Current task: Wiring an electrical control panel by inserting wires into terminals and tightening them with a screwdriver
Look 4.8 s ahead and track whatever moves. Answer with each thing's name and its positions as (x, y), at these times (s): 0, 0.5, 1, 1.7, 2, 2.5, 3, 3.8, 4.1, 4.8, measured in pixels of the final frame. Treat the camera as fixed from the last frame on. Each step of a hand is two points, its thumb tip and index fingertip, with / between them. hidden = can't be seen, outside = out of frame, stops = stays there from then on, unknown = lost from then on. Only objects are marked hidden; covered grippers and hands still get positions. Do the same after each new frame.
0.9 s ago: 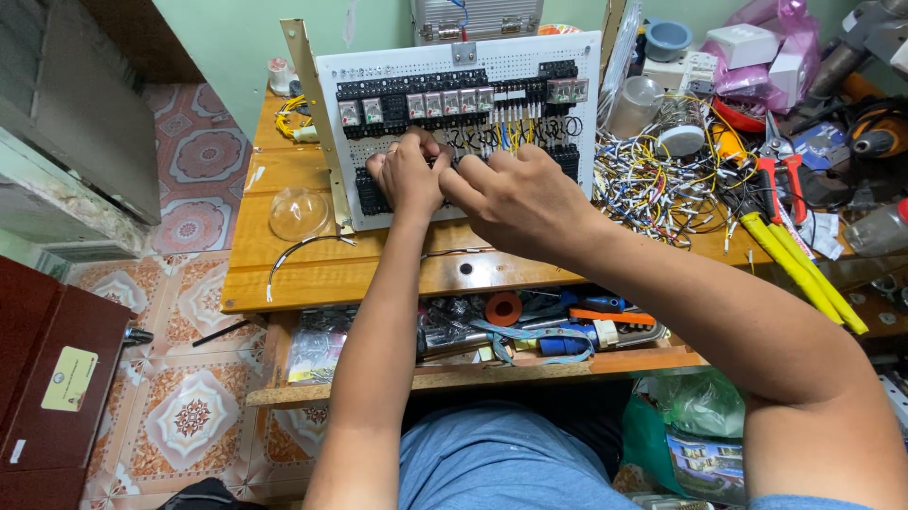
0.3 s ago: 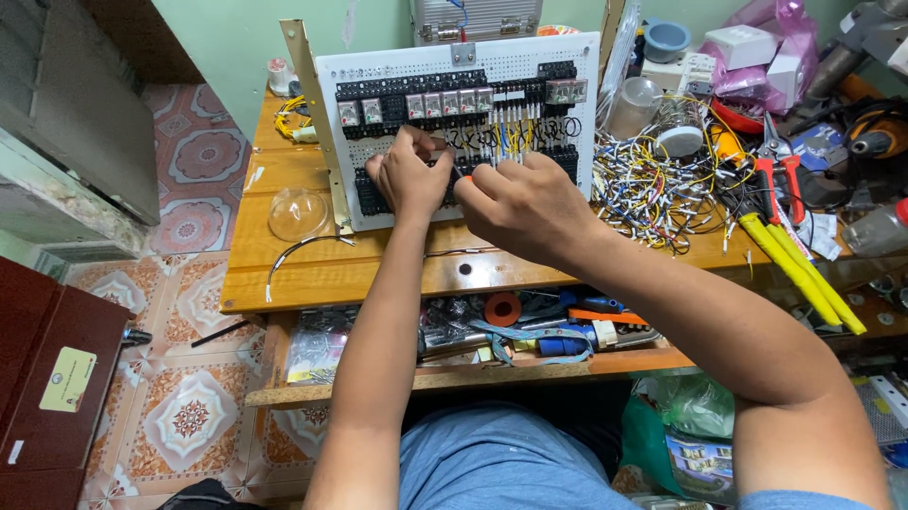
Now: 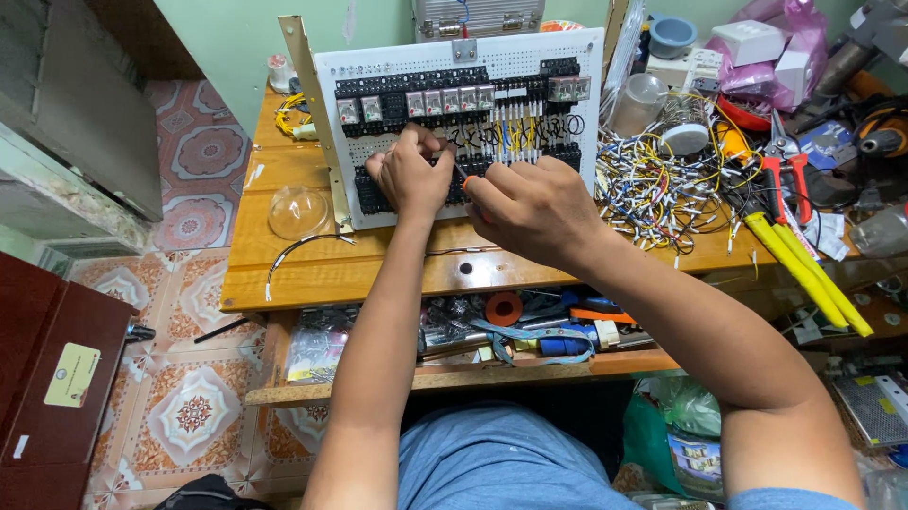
orange and blue screwdriver: (467, 186) (471, 205) (467, 207) (468, 201) (467, 200) (465, 200) (466, 201) (472, 201) (503, 186) (556, 190)
right hand: (466, 200)/(478, 194) (463, 212)/(473, 198) (464, 215)/(468, 199) (465, 216)/(466, 202) (465, 217)/(466, 203) (463, 221)/(464, 203) (462, 221)/(465, 204) (462, 216)/(464, 196) (495, 186)/(507, 176) (573, 152)/(573, 167)

